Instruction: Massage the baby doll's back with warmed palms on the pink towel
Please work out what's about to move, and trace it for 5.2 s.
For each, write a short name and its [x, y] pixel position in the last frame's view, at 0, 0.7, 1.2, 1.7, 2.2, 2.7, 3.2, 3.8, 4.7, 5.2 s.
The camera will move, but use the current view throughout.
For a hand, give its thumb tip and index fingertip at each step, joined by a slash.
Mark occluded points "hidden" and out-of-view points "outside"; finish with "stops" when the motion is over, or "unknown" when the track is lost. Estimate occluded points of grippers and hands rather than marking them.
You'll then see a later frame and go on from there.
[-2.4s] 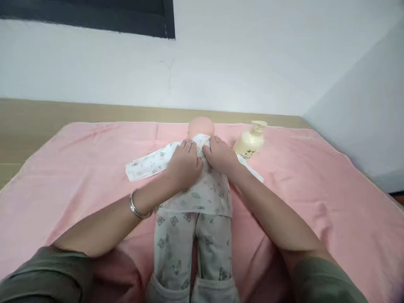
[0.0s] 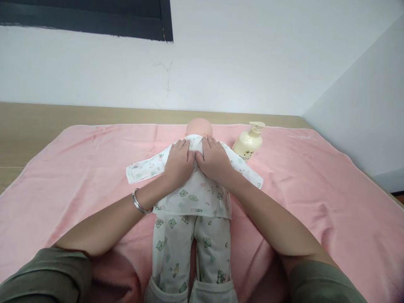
left hand: [190, 149]/[194, 145] [190, 150]/[194, 151] [188, 147]/[189, 152] [189, 145]/[189, 151] [188, 146]/[189, 154] [190, 152]/[193, 159] [191, 147]/[194, 143] [188, 150]/[192, 141] [192, 151]/[193, 142] [185, 150]/[189, 141]
right hand: [198, 150]/[202, 140] [197, 153]/[201, 142] [195, 161]/[197, 147] [196, 160]/[200, 146] [196, 158]/[200, 144] [199, 152]/[204, 145] [201, 149]/[201, 141] [199, 152]/[196, 134] [199, 150]/[195, 136] [189, 174]/[188, 152]

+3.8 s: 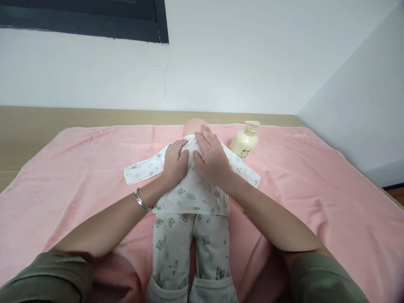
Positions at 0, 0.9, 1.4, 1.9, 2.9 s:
left hand: [185, 150]/[189, 141] [189, 150]/[190, 141] [183, 150]/[187, 141] [191, 131]/[194, 126] [191, 104]/[207, 111]
right hand: [197, 151]/[193, 133] [197, 149]/[192, 136] [187, 173]/[186, 152] [213, 197]/[197, 183] [238, 115]/[235, 126]

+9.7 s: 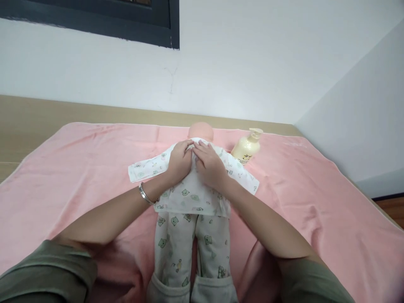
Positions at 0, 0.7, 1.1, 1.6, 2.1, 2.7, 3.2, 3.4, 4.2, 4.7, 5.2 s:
right hand: [198, 156]/[187, 147] [203, 152]/[206, 140] [195, 159]/[196, 143] [197, 157]/[198, 142] [194, 165]/[195, 147] [200, 156]/[202, 142] [197, 159]/[198, 144] [202, 151]/[205, 139] [195, 163]/[198, 147] [202, 152]/[203, 139] [194, 164]/[196, 147]

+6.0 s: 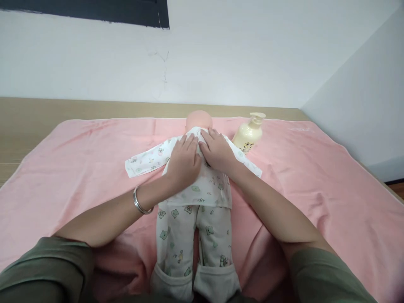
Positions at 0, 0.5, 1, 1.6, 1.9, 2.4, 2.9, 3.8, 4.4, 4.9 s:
left hand: [194, 150]/[197, 138] [196, 150]/[197, 138] [189, 142]/[191, 134] [191, 145]/[191, 135] [193, 150]/[194, 138] [195, 150]/[195, 138] [186, 140]/[189, 139] [197, 152]/[196, 139] [197, 153]/[197, 139] [190, 142]/[193, 134]
right hand: [201, 142]/[200, 132] [201, 143]/[201, 131] [195, 148]/[196, 134] [197, 145]/[198, 131] [198, 146]/[198, 132] [201, 148]/[196, 136] [196, 158]/[197, 140] [201, 143]/[204, 131] [205, 140]/[201, 129] [202, 147]/[193, 130]

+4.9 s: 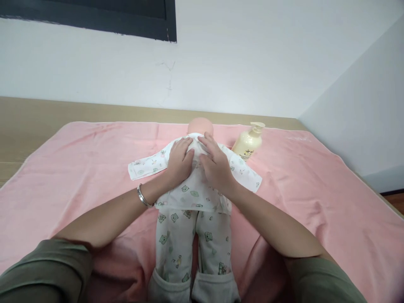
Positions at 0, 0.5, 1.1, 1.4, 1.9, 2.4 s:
left hand: [192, 147]/[195, 140] [191, 148]/[195, 142] [192, 148]/[195, 141] [192, 148]/[195, 140] [231, 101]/[241, 108] [238, 105]/[245, 113]
right hand: [204, 153]/[196, 137] [200, 153]/[194, 140] [204, 149]/[198, 138] [197, 157]/[195, 143] [251, 118]/[258, 96] [249, 120]/[245, 123]

